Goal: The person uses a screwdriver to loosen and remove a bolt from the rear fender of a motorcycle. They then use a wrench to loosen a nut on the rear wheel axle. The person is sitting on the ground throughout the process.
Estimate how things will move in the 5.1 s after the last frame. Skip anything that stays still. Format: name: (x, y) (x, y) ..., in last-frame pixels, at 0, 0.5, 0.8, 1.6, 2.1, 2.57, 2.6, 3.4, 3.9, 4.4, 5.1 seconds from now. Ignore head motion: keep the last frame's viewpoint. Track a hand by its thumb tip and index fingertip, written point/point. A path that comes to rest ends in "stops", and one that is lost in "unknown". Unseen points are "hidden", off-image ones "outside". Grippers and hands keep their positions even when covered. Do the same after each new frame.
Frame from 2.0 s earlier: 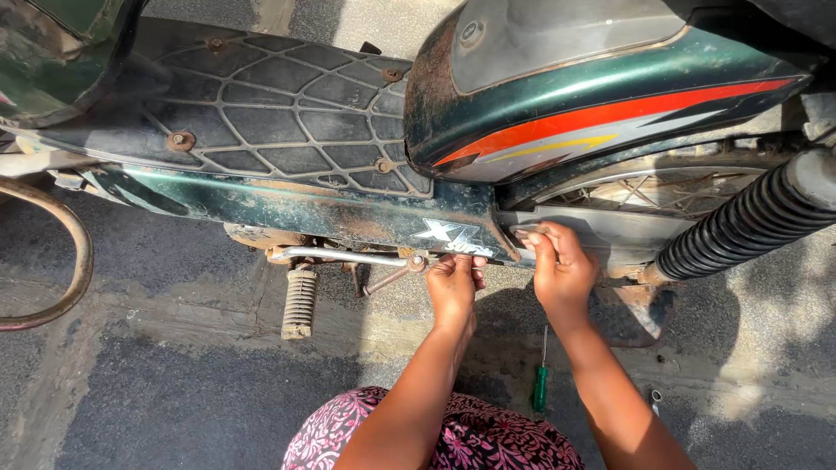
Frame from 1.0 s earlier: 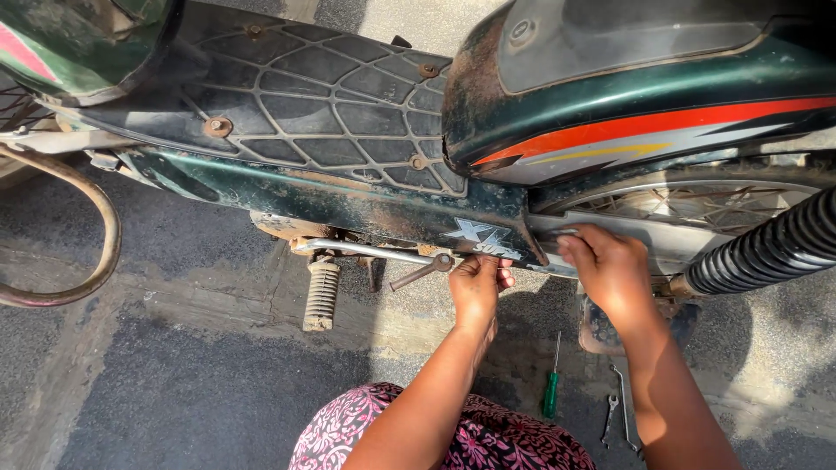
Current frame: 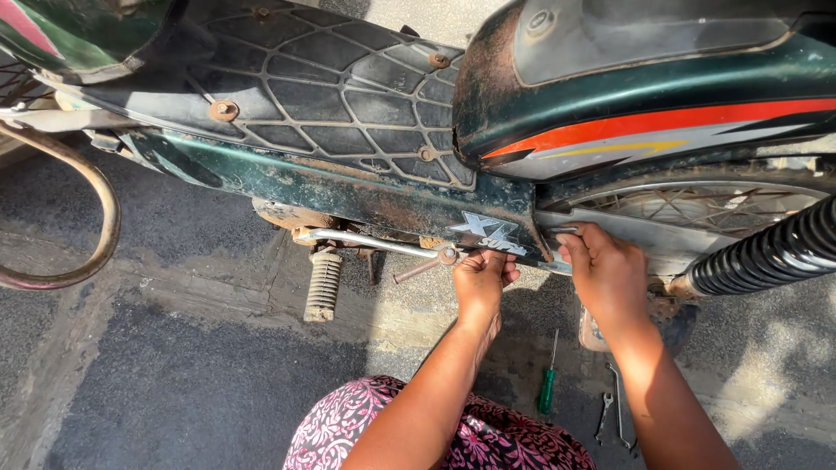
dark steel wrench: (551, 231) (549, 213) (542, 214) (540, 267) (534, 268) (535, 265) (536, 265) (539, 223) (545, 268) (536, 269) (551, 255)
left hand: (500, 249)/(510, 255) (504, 246)/(490, 246) (507, 247)/(492, 247) (508, 256)/(512, 260) (505, 255)/(508, 260) (505, 253)/(510, 259) (504, 253)/(510, 259) (494, 248)/(501, 253) (516, 256)/(524, 262) (507, 258)/(513, 264) (506, 245)/(517, 257)
right hand: (567, 234)/(566, 237) (561, 218)/(556, 215) (552, 219)/(553, 214) (568, 281)/(564, 279) (544, 283)/(548, 271) (540, 273)/(545, 264) (539, 272)/(545, 264) (552, 235)/(542, 218) (569, 278)/(567, 265) (555, 281)/(554, 268) (568, 248)/(563, 235)

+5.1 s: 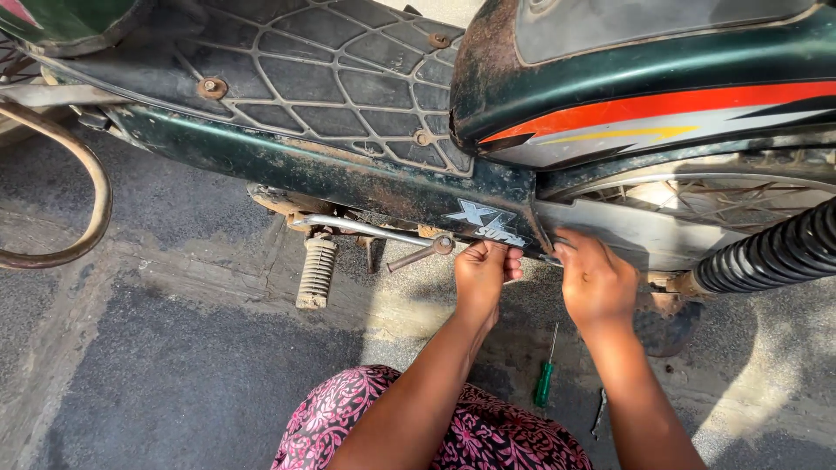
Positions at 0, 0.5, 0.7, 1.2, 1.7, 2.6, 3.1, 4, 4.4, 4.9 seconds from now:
dark steel wrench: (549, 251) (548, 264) (537, 265) (536, 262) (540, 264) (525, 258) (517, 268) (511, 266) (510, 266) (525, 261)
left hand: (503, 239)/(513, 252) (519, 252)/(523, 261) (515, 253)/(516, 264) (508, 250)/(516, 263) (505, 254)/(512, 261) (479, 252)/(476, 250) (491, 264)/(485, 249) (514, 275)/(480, 246) (527, 282)/(482, 249) (536, 282)/(483, 249)
right hand: (566, 244)/(562, 230) (569, 275)/(570, 261) (557, 278)/(557, 265) (560, 276)/(564, 264) (558, 270)/(558, 258) (550, 271)/(553, 260) (535, 288)/(533, 279) (530, 284)/(532, 274) (525, 284)/(527, 274) (547, 269)/(553, 268)

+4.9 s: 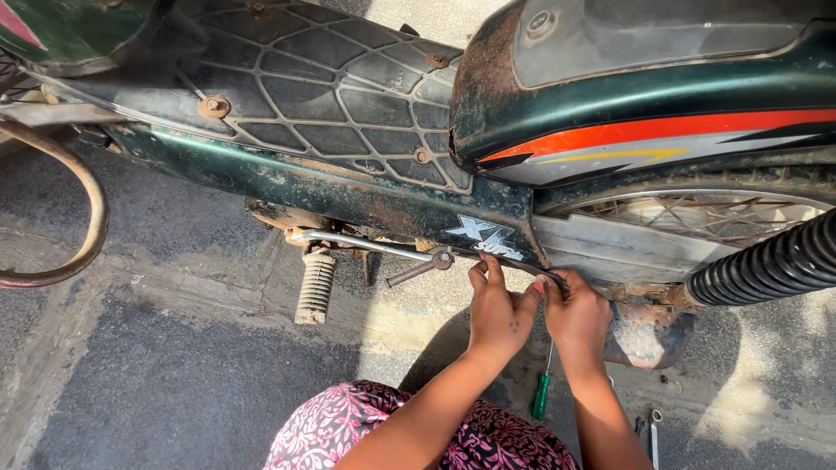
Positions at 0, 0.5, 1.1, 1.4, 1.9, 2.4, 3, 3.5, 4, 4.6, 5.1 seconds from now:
dark steel wrench: (525, 268) (551, 246) (550, 307) (560, 317) (553, 316) (549, 317) (556, 273) (562, 270) (560, 267) (564, 240) (554, 219)
left hand: (537, 288)/(484, 256) (524, 272)/(513, 259) (498, 259)/(492, 261) (493, 253)/(487, 259) (490, 254)/(483, 265) (496, 256)/(478, 264) (466, 264)/(468, 272) (500, 277)/(498, 274) (507, 268)/(511, 265) (499, 259)/(505, 262) (503, 260)/(508, 266)
right hand: (547, 275)/(552, 274) (552, 246)/(562, 240) (582, 324)/(587, 315) (587, 333)/(592, 325) (578, 328)/(584, 321) (578, 331)/(585, 324) (572, 280)/(575, 269) (571, 276)/(574, 266) (568, 267)/(575, 259) (579, 245)/(580, 234) (568, 222)/(568, 212)

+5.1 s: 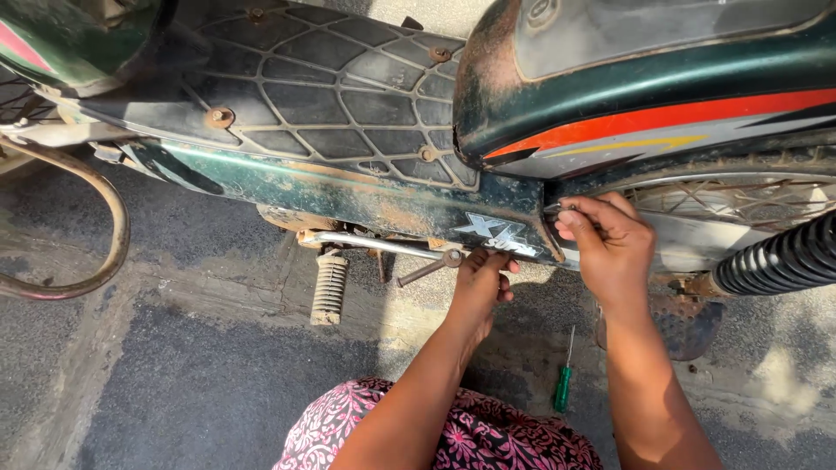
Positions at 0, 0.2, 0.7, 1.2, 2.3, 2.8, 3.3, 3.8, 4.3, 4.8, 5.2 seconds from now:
dark steel wrench: (553, 209) (554, 213) (562, 269) (554, 274) (582, 269) (567, 243) (564, 274) (571, 282) (563, 244) (575, 269) (572, 268)
left hand: (503, 252)/(509, 258) (503, 267)/(503, 275) (496, 303)/(484, 305) (456, 332)/(449, 328) (527, 276)/(541, 271) (527, 277)/(541, 276) (540, 299)/(531, 274) (547, 301)/(521, 269) (539, 288)/(547, 279) (531, 295)/(531, 271) (533, 292)/(529, 271)
right hand: (567, 212)/(567, 201) (571, 216)/(573, 206) (617, 269)/(615, 264) (616, 279)/(616, 274) (600, 278)/(610, 272) (586, 249)/(589, 239) (596, 287)/(600, 284) (589, 292)/(595, 290) (581, 251)/(587, 241) (600, 275)/(604, 271) (594, 271)/(602, 269)

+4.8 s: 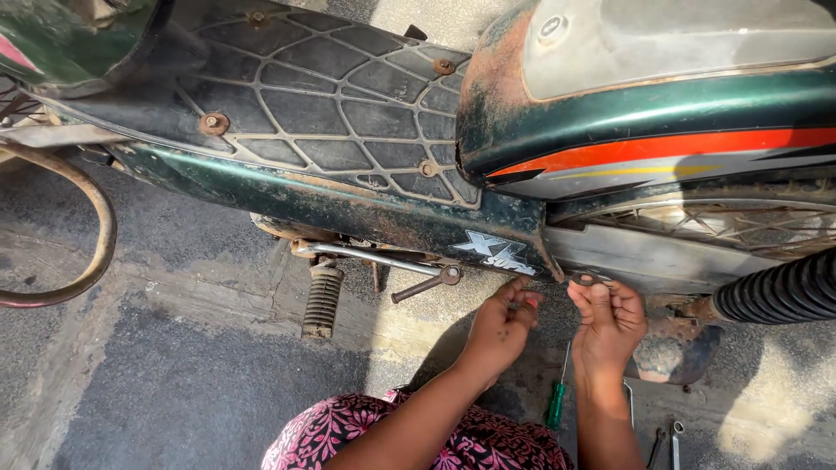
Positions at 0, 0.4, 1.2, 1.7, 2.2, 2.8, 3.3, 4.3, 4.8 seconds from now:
dark steel wrench: (575, 278) (571, 277) (566, 249) (577, 275) (576, 269) (545, 279) (535, 272) (534, 275) (540, 282)
left hand: (529, 305)/(529, 279) (532, 302)/(527, 280) (525, 281)/(542, 281) (512, 282)/(492, 265) (512, 292)/(487, 265) (509, 284)/(492, 271) (506, 288)/(484, 269) (504, 288)/(486, 275) (510, 290)/(488, 280)
right hand: (600, 285)/(604, 281) (594, 281)/(602, 279) (579, 261)/(589, 256) (609, 276)/(618, 274) (606, 277)/(619, 274) (562, 293)/(576, 269) (563, 284)/(567, 281) (561, 280)/(575, 283) (572, 270)/(571, 260)

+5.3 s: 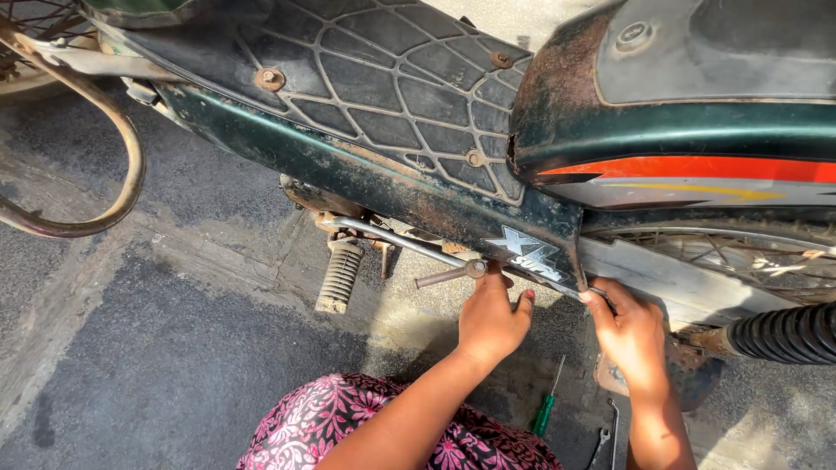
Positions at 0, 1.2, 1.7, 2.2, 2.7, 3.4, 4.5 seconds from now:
dark steel wrench: (551, 283) (542, 280) (544, 280) (583, 260) (578, 241) (532, 307) (553, 297)
left hand: (529, 295)/(499, 258) (523, 289)/(500, 269) (518, 288)/(501, 265) (532, 287)/(513, 271) (516, 264)/(504, 270) (526, 324)/(520, 322) (535, 280)/(534, 290)
right hand: (585, 292)/(595, 281) (566, 292)/(578, 298) (581, 288)/(589, 275) (586, 263)/(600, 249) (576, 246)/(579, 232) (552, 314)/(559, 299) (558, 308)/(560, 296)

